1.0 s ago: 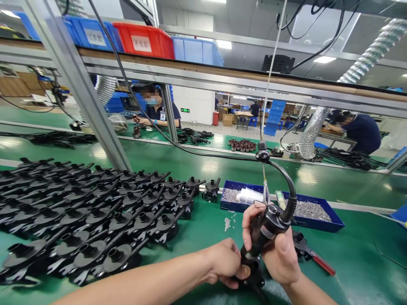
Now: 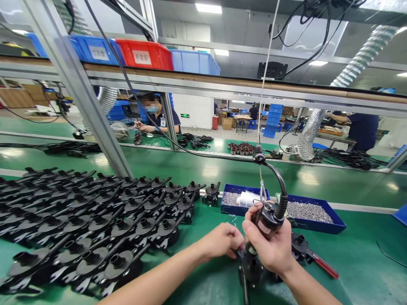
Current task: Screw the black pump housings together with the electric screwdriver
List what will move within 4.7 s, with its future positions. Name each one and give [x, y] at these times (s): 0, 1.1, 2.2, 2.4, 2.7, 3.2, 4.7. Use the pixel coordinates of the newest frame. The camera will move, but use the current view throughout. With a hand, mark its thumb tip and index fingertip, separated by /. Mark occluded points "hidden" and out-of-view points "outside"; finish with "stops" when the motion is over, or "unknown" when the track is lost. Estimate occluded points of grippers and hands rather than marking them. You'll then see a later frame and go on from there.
black electric screwdriver: [263, 225] [275, 214] [266, 209] [264, 207] [261, 208] [269, 217] [283, 212]
black pump housing: [251, 270] [256, 252] [257, 251] [257, 250] [257, 251] [252, 254] [246, 248]
left hand: [238, 238]/[241, 243] [249, 245]/[241, 250] unknown
right hand: [245, 221]/[248, 216] [263, 200]/[265, 201] [255, 197]/[256, 197] [251, 195]/[255, 195] [248, 197]/[252, 195] [259, 207]/[259, 203] [271, 201]/[275, 200]

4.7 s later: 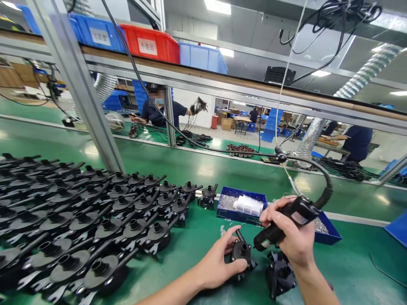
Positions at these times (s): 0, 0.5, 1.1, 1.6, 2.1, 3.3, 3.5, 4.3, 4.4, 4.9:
black electric screwdriver: [286, 223] [269, 216] [284, 230] [283, 231] hidden [257, 231] [256, 232] [256, 219] stops
black pump housing: [241, 257] [241, 258] [241, 257] [241, 257] [241, 257] [240, 258] [242, 266] [244, 264] [242, 263] [244, 267]
left hand: [246, 268]/[241, 227] [247, 265]/[242, 231] [248, 265]/[242, 230] [248, 266]/[243, 230] [249, 265]/[243, 231] [255, 273]/[248, 229] [256, 280]/[246, 237] [256, 279]/[244, 244] [256, 279]/[243, 244] [257, 284]/[239, 248]
right hand: [274, 210]/[279, 209] [252, 214]/[257, 212] [263, 223]/[267, 218] [267, 235]/[270, 226] unknown

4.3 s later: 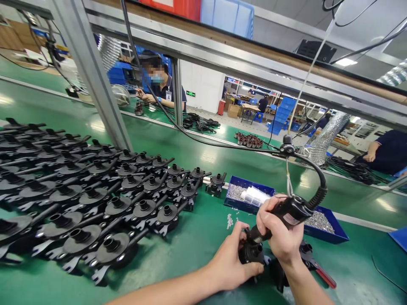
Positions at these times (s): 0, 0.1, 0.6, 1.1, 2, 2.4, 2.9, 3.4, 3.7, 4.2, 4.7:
black electric screwdriver: [280, 219] [281, 218] [279, 217] [295, 214] [274, 211] [274, 207] [275, 203] [292, 195] [284, 186] stops
black pump housing: [252, 256] [251, 254] [252, 259] [253, 255] [245, 246] [248, 246] [256, 263] [258, 258] stops
white roll of sticker labels: [256, 197] [256, 197] [256, 197] [256, 197] [256, 197] [256, 197] [256, 197] [263, 200] [261, 199] [260, 199] [264, 202]
left hand: [264, 272]/[253, 236] [265, 272]/[252, 237] [265, 277]/[247, 239] [260, 272]/[241, 225] [239, 251]/[249, 235] [256, 246]/[247, 234] [259, 290]/[255, 248] [249, 201]/[259, 193] [253, 196]/[257, 190] [254, 189]/[252, 192] [257, 191]/[252, 198]
right hand: [263, 210]/[269, 211] [266, 212]/[272, 211] [267, 206]/[272, 210] [278, 199]/[283, 202] [259, 199]/[264, 202] [263, 196]/[268, 193] [271, 195]/[274, 192] [293, 192]/[303, 179] [269, 201]/[267, 196] [267, 196]/[263, 197] [269, 193]/[269, 180]

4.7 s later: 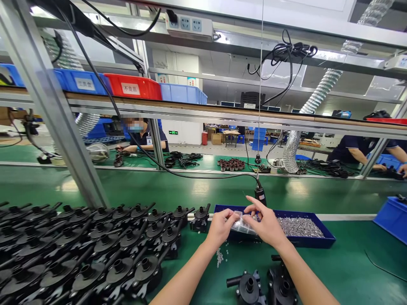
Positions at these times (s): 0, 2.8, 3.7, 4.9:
black pump housing: [249, 289] outside outside outside
left hand: [238, 214]/[235, 222] outside/[236, 276] outside/[242, 303] outside

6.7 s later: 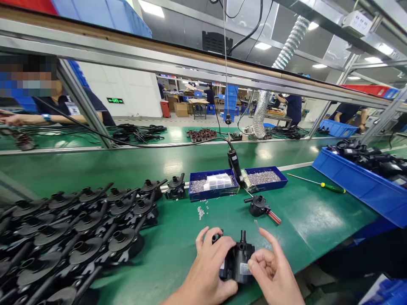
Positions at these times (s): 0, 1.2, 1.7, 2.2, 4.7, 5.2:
black pump housing: [223, 258] hidden outside hidden hidden hidden
black pump housing: [243, 261] [244, 237] [249, 211] [249, 232] hidden hidden
small silver sticker label: [245, 269] [240, 237] hidden hidden hidden hidden
right hand: [252, 253]/[260, 231] [246, 211]/[257, 189] [239, 218]/[250, 192] [244, 228]/[255, 199] unknown

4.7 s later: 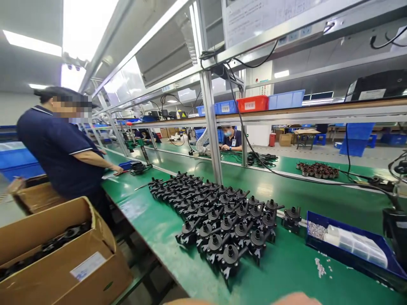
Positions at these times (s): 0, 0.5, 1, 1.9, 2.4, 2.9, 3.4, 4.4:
black electric screwdriver: [397, 233] [397, 233] [395, 235] outside [387, 287] [379, 296] [376, 298] [382, 281]
black pump housing: hidden [243, 287] outside outside outside outside outside outside

